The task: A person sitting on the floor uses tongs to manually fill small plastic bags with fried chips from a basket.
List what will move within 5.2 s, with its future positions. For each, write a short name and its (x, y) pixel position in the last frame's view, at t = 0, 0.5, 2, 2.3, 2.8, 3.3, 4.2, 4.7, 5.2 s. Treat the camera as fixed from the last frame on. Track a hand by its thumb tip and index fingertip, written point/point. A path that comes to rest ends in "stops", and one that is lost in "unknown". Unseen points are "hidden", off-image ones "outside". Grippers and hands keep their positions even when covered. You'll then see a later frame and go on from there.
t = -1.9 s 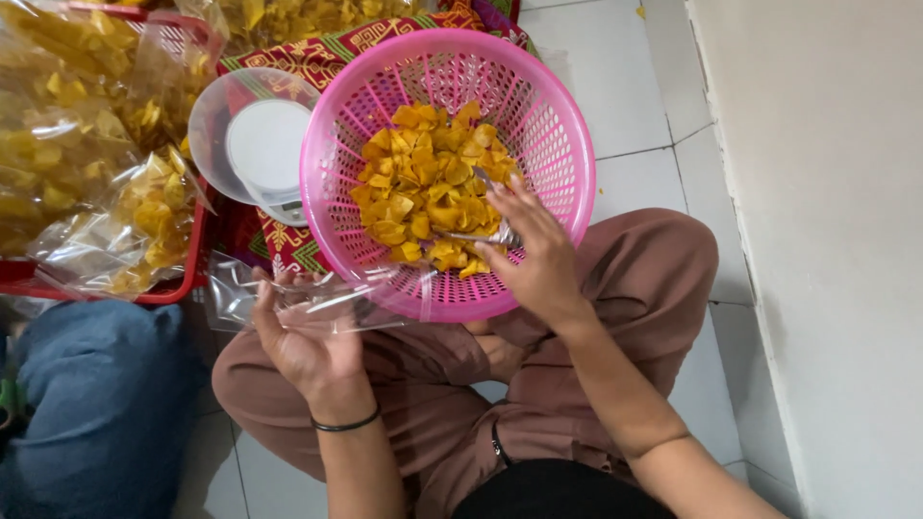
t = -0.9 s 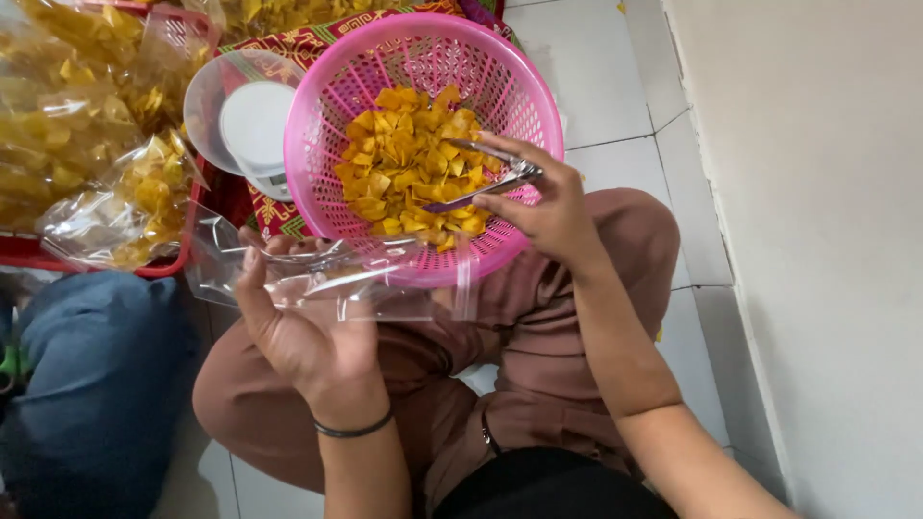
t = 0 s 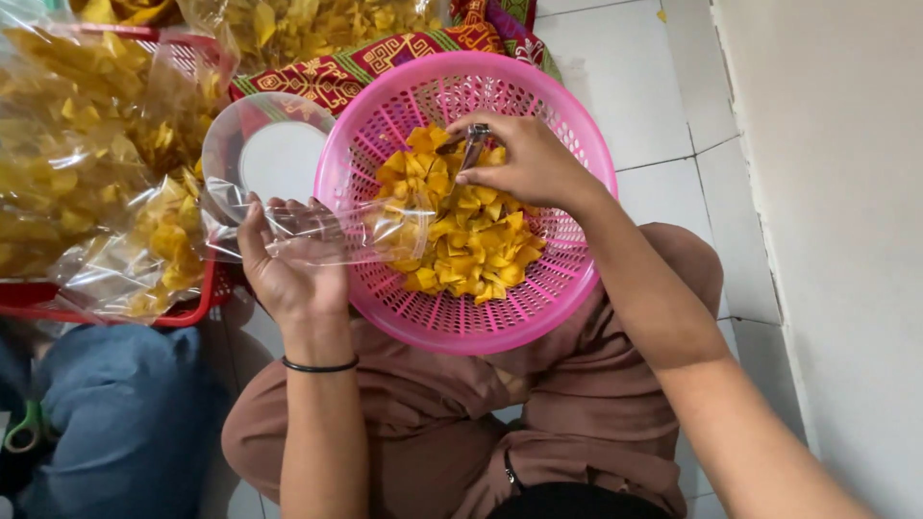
metal tongs: (467, 156) (493, 157) (541, 164) (552, 144) (528, 184) (491, 190) (476, 207) (454, 216) (452, 224)
small clear plastic bag: (320, 231) (315, 232) (325, 231) (321, 231) (326, 235) (376, 207) (333, 205) stops
yellow fried chip: hidden hidden hidden hidden (398, 221) (355, 223) (295, 226) stops
left hand: (253, 205)/(250, 196) (256, 211)/(251, 207) (266, 207)/(258, 195) (262, 209)/(256, 196) (267, 207)/(264, 193) (301, 216)/(325, 181) (277, 218)/(285, 196) stops
right hand: (463, 183)/(452, 133) (493, 183)/(478, 144) (550, 190)/(524, 159) (555, 167)/(540, 137) (538, 221)/(541, 172) (493, 219)/(500, 178) (481, 228)/(454, 187) (458, 241)/(432, 195) (451, 256)/(425, 202)

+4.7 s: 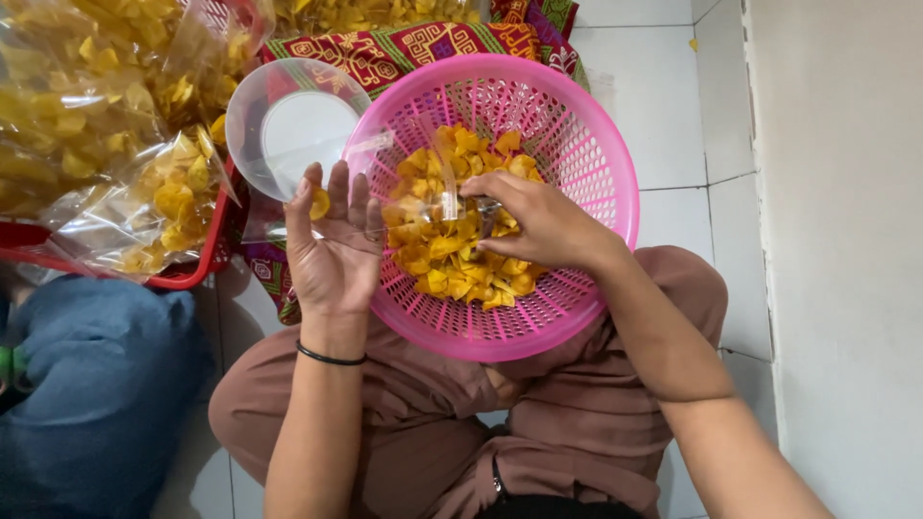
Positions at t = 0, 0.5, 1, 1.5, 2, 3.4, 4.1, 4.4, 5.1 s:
metal tongs: (485, 219) (481, 227) (508, 209) (552, 178) (495, 218) (566, 166) (537, 173) (574, 142) (608, 137)
left hand: (301, 191)/(309, 170) (298, 192)/(308, 170) (292, 193)/(305, 169) (296, 193)/(309, 170) (300, 194)/(312, 169) (298, 196)/(309, 170) (303, 195)/(314, 170) (308, 197)/(316, 169) (319, 191)/(327, 166)
right hand: (484, 245)/(465, 194) (475, 260)/(457, 201) (488, 232)/(475, 194) (534, 207)/(535, 154) (482, 256)/(463, 207) (539, 196)/(541, 129) (524, 199)/(519, 171) (554, 162)/(553, 137) (610, 151)/(623, 115)

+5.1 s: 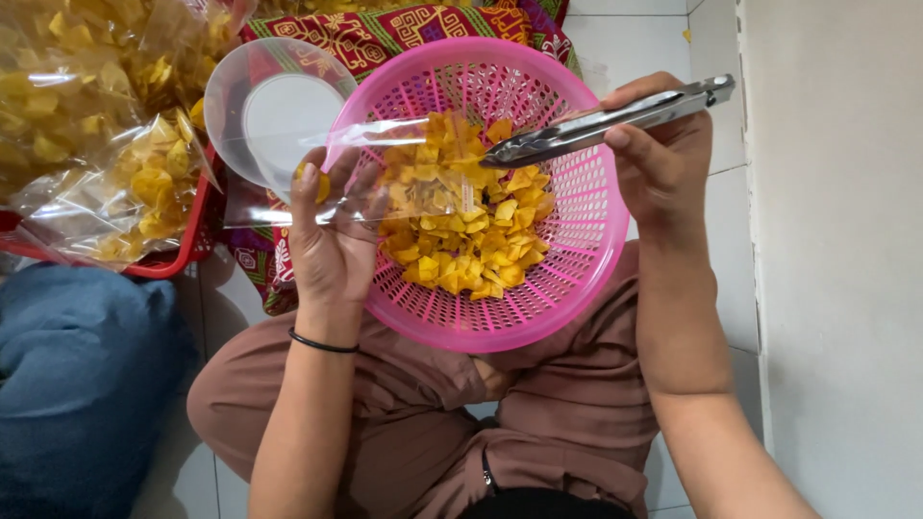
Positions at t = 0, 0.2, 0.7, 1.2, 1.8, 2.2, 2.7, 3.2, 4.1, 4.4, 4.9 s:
metal tongs: (606, 124) (595, 131) (603, 132) (567, 163) (485, 241) (495, 193) (473, 200) (535, 149) (527, 161) (560, 135) (512, 173)
small clear plastic bag: (361, 173) (361, 174) (366, 174) (296, 148) (310, 148) (314, 151) (330, 154) (339, 159) stops
yellow fried chip: (313, 183) (322, 183) (324, 184) (264, 190) (267, 183) hidden hidden hidden hidden hidden hidden
yellow fried chip: hidden hidden (452, 177) (316, 166) (290, 174) (279, 181) (295, 182) stops
left hand: (308, 176)/(317, 151) (318, 176)/(327, 151) (321, 179)/(329, 156) (232, 186)/(239, 164) (248, 173)/(264, 147) (250, 172)/(265, 145) (267, 174)/(282, 149) (275, 180)/(285, 150) stops
right hand: (608, 138)/(622, 101) (585, 152)/(604, 111) (598, 153)/(619, 110) (552, 198)/(547, 135) (476, 264)/(460, 212) (478, 216)/(474, 164) (458, 226)/(451, 181) (515, 181)/(518, 118) (505, 190)/(506, 150) (527, 156)/(537, 126) (501, 201)/(497, 156)

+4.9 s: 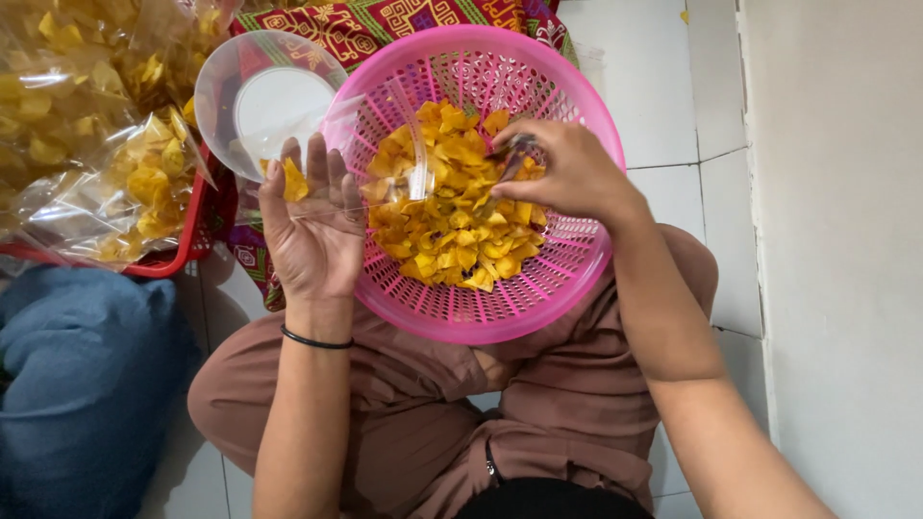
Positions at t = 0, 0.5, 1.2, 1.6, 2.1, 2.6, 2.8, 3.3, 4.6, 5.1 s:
metal tongs: (511, 164) (538, 141) (504, 162) (542, 140) (533, 145) (584, 116) (626, 96) (590, 118) (703, 145) (718, 202)
small clear plastic bag: (335, 153) (336, 156) (338, 156) (337, 157) (341, 153) (342, 155) (352, 158) (375, 168) (542, 223) (562, 245)
yellow fried chip: (294, 180) (295, 182) (297, 181) (297, 182) (297, 180) (301, 181) (304, 179) (325, 181) hidden hidden
left hand: (272, 177)/(284, 146) (275, 180)/(286, 148) (276, 173)/(290, 149) (276, 179)/(286, 145) (277, 177)/(288, 142) (282, 177)/(291, 144) (283, 177)/(296, 142) (319, 178)/(327, 147) (501, 295)/(489, 262) (494, 295)/(468, 164)
right hand: (500, 193)/(496, 148) (523, 170)/(520, 129) (490, 191)/(482, 142) (526, 169)/(523, 125) (524, 166)/(524, 149) (569, 137)/(574, 106) (624, 107)/(638, 74) (588, 132)/(610, 98) (651, 197)/(673, 137) (681, 238)/(711, 187)

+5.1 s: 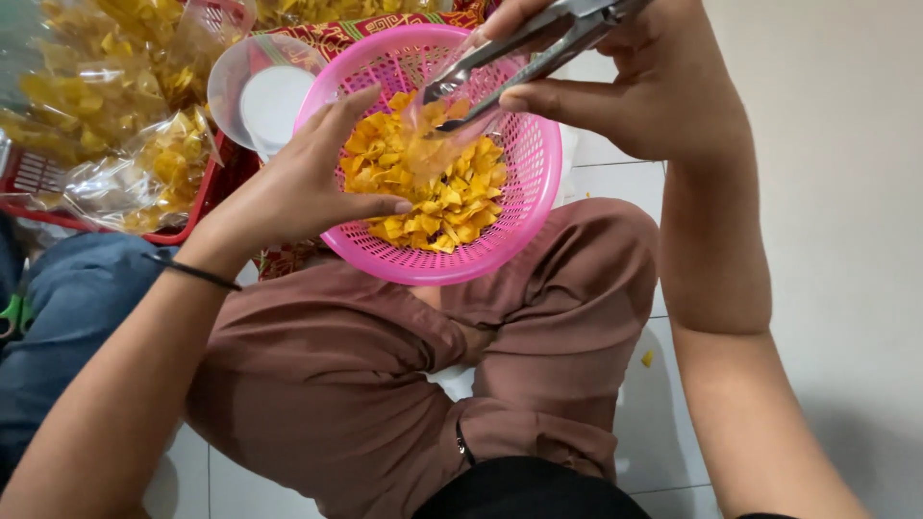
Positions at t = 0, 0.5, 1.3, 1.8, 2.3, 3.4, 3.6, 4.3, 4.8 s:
metal tongs: (526, 61) (544, 71) hidden hidden (457, 34) (505, 6) (515, 4) outside outside
small clear plastic bag: (437, 141) (427, 163) (402, 155) (401, 161) (406, 117) (387, 89) (381, 88) (368, 104) (360, 100)
left hand: (398, 213)/(375, 90) (417, 237)/(404, 89) (432, 233)/(395, 149) (416, 218)/(365, 82) (400, 198)/(359, 110) (382, 153)/(355, 107) (373, 148)/(349, 117) (373, 174)/(355, 136) (350, 178)/(336, 145)
right hand: (513, 108)/(508, 36) (524, 134)/(527, 43) unknown

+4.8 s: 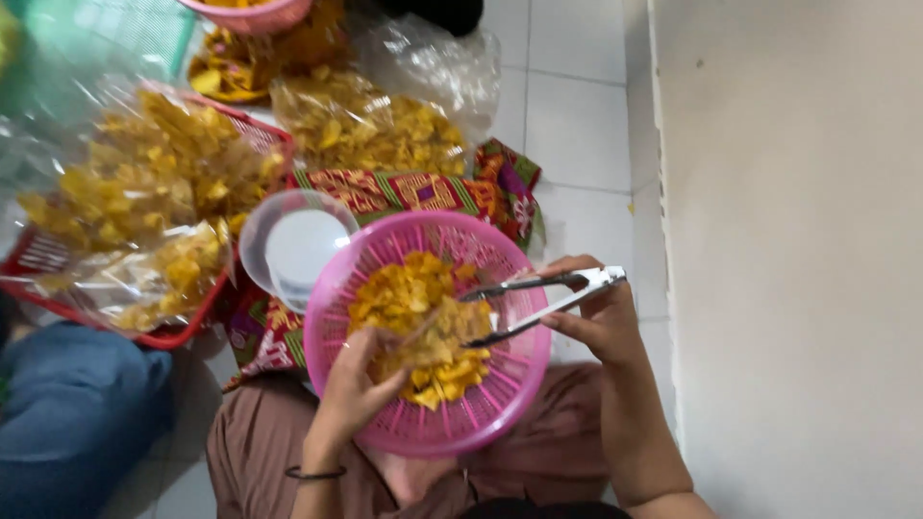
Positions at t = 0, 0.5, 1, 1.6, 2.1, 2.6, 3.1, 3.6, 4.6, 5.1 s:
metal tongs: (545, 298) (602, 274) (500, 334) (508, 323) (504, 318) (427, 318) (470, 313) (487, 334) (488, 361) (510, 337)
small clear plastic bag: (430, 336) (356, 292) (329, 299) (346, 307) (347, 305) (348, 318) (335, 317) (339, 311) (356, 314) (361, 317)
left hand: (404, 375)/(394, 344) (390, 348)/(362, 326) (392, 356)/(352, 317) (401, 364)/(366, 329) (397, 361)/(362, 317) (395, 364)/(353, 326) (392, 366)/(346, 326) (385, 367)/(340, 325) (395, 360)/(355, 322) (402, 361)/(362, 323)
right hand: (543, 327)/(550, 277) (580, 294)/(611, 247) (488, 352)/(496, 310) (488, 341)/(502, 303) (486, 340)/(505, 293) (415, 340)/(414, 295) (457, 338)/(456, 291) (479, 353)/(473, 315) (484, 381)/(477, 342) (498, 358)/(500, 315)

